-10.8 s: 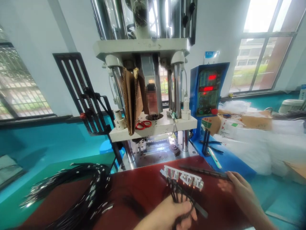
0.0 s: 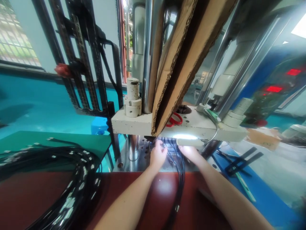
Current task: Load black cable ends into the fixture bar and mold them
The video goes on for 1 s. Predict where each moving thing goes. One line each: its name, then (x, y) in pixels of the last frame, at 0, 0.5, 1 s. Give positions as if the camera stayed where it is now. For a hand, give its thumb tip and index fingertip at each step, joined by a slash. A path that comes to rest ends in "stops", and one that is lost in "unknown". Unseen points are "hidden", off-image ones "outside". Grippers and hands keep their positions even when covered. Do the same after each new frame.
left hand: (166, 147)/(164, 144) (165, 147)/(163, 144) (175, 150)/(174, 148)

